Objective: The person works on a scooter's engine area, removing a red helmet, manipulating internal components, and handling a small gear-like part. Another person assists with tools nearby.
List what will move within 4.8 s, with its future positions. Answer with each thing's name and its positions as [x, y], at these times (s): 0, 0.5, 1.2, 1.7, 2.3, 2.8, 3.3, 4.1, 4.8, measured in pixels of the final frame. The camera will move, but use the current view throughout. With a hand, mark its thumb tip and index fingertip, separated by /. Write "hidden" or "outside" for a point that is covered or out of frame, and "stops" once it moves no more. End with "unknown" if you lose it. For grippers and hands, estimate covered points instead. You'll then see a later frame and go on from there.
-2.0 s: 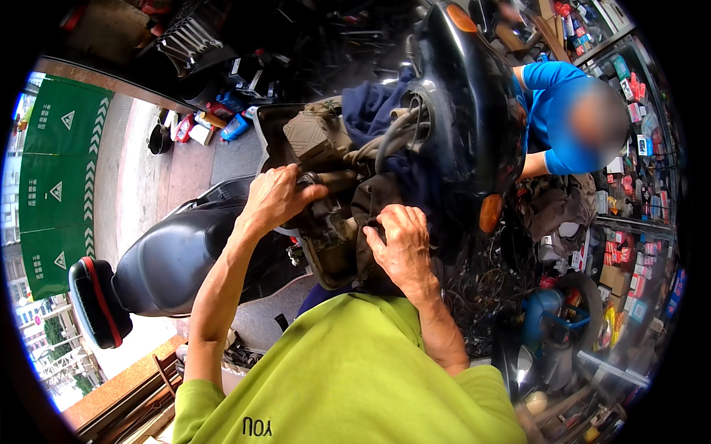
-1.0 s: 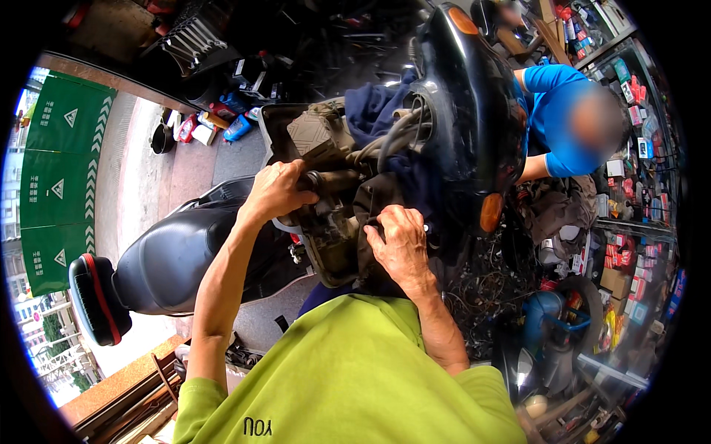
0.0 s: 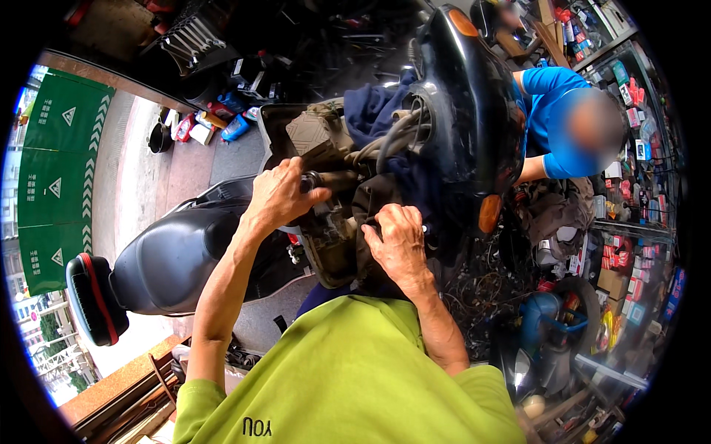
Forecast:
right hand: [368, 228]/[377, 218] [314, 209]/[316, 168] [316, 203]/[318, 169] stops

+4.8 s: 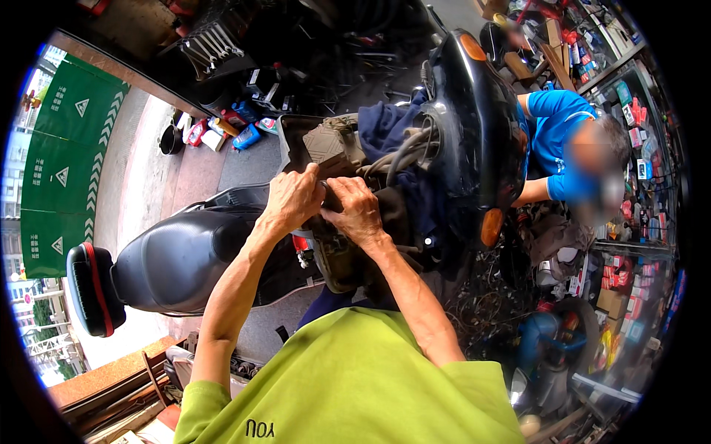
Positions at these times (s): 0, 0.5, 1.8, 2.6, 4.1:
dark metal ring nut: [323, 193] [331, 193] [342, 195] [327, 193] [328, 194]
left hand: [320, 197]/[311, 178] [333, 197]/[316, 185] [342, 194]/[328, 183] [330, 196]/[316, 183] [329, 204]/[319, 187]

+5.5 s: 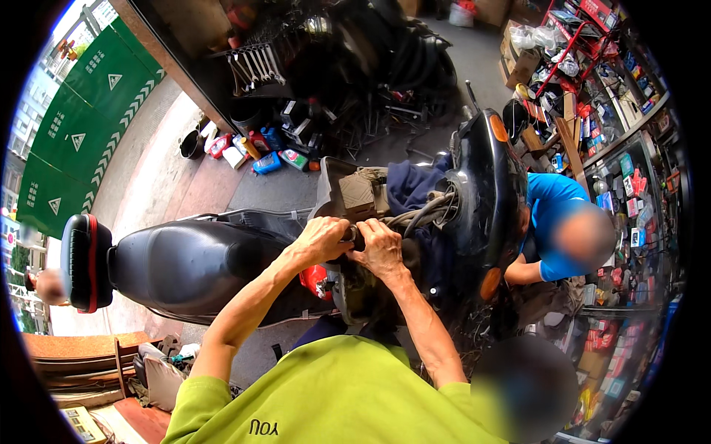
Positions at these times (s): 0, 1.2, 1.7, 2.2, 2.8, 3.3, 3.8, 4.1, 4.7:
dark brown rag: [409, 258] [393, 281] [371, 259] [375, 264] [367, 267] [393, 270] [381, 286] [378, 294] [400, 256]
left hand: [349, 245]/[343, 230] [366, 296]/[360, 264] [383, 315]/[381, 299] [355, 256]/[340, 237] [340, 251]/[333, 232] [355, 261]/[355, 236] [361, 247]/[354, 236] [356, 248]/[353, 233] [349, 253]/[341, 232]
right hand: [350, 249]/[360, 224] [414, 275]/[418, 269] [362, 247]/[368, 215] [349, 236]/[355, 230] [351, 247]/[348, 224] [424, 258]/[421, 244] [386, 259]/[382, 232] [358, 255]/[362, 228] [349, 256]/[354, 230]

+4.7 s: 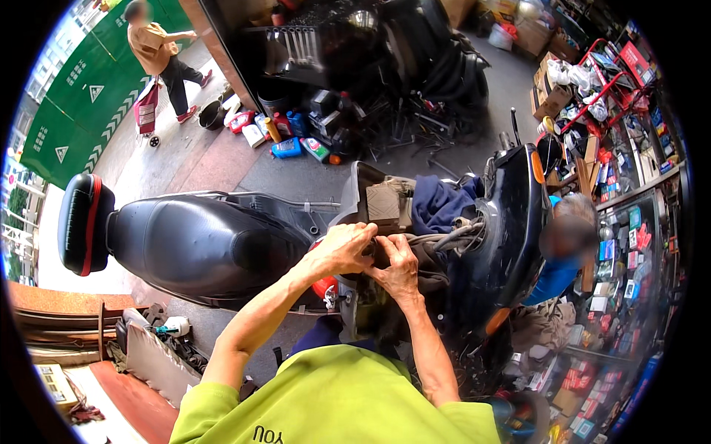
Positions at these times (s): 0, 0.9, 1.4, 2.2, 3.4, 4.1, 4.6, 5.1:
dark metal ring nut: [371, 246] [369, 242] [363, 245] [282, 291] [332, 231] [330, 232] [322, 226] [322, 226]
left hand: [371, 261]/[366, 238] [371, 254]/[358, 238] [366, 260]/[356, 240] [293, 304]/[277, 278] [206, 236]/[198, 230] [208, 237]/[206, 230] [220, 229]/[207, 219] [284, 255]/[263, 223]
right hand: [369, 263]/[379, 238] [364, 261]/[375, 235] [360, 261]/[372, 234] [286, 311]/[289, 278] [333, 229]/[336, 222] [331, 226]/[336, 226] [282, 272]/[291, 270] [410, 299]/[430, 289]

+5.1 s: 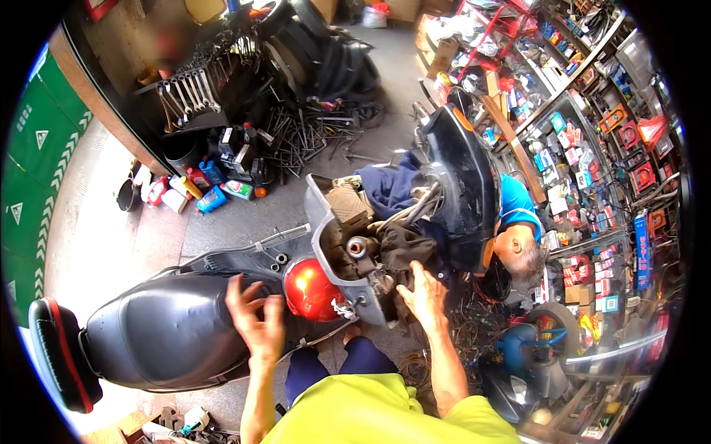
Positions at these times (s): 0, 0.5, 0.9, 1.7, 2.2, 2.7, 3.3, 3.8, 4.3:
caged ball bearing ring: [358, 248] [358, 248] hidden hidden [344, 246] [333, 247] [336, 261] [334, 276] [324, 294]
dark brown rag: [407, 253] [441, 260] [421, 275] stops
left hand: [274, 299]/[239, 278] [433, 297]/[433, 267] [367, 254]/[355, 230] [354, 258]/[344, 238] [355, 255]/[343, 235] [348, 255]/[337, 237] [323, 268]/[336, 258] [314, 290]/[337, 267] [310, 308]/[322, 289]
right hand: [404, 282]/[416, 264] [439, 279]/[437, 270] [416, 275]/[420, 271] [412, 276]/[417, 271] [413, 279]/[417, 274] [410, 279]/[414, 273] [412, 279]/[417, 274] stops

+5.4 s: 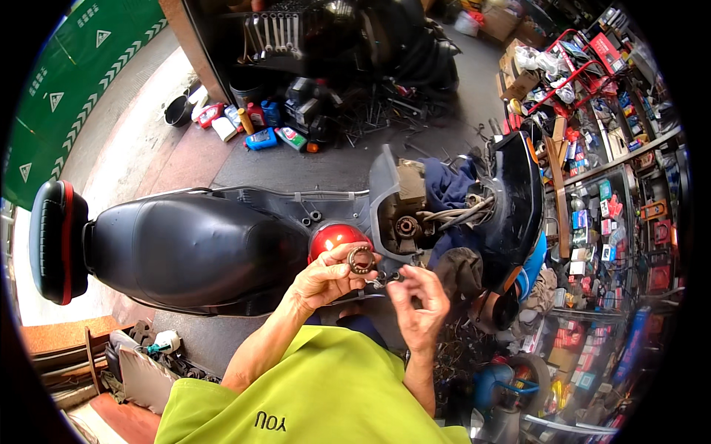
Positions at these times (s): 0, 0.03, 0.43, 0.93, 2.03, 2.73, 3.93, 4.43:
caged ball bearing ring: [361, 261] [361, 263] [363, 289] [369, 296] [375, 307] [374, 311] [374, 305] [370, 302]
left hand: [342, 268]/[366, 243] [342, 269]/[366, 245] [341, 289]/[370, 276] [349, 293]/[375, 289] [354, 301]/[383, 301] [356, 305]/[380, 308] [355, 299]/[383, 297] [350, 299]/[381, 296]
right hand: [395, 285]/[411, 268] [380, 289]/[401, 266] [349, 304]/[376, 270] [357, 309]/[378, 281] [364, 315]/[387, 294] [364, 317]/[385, 299] [368, 329]/[398, 295] [377, 328]/[402, 303]

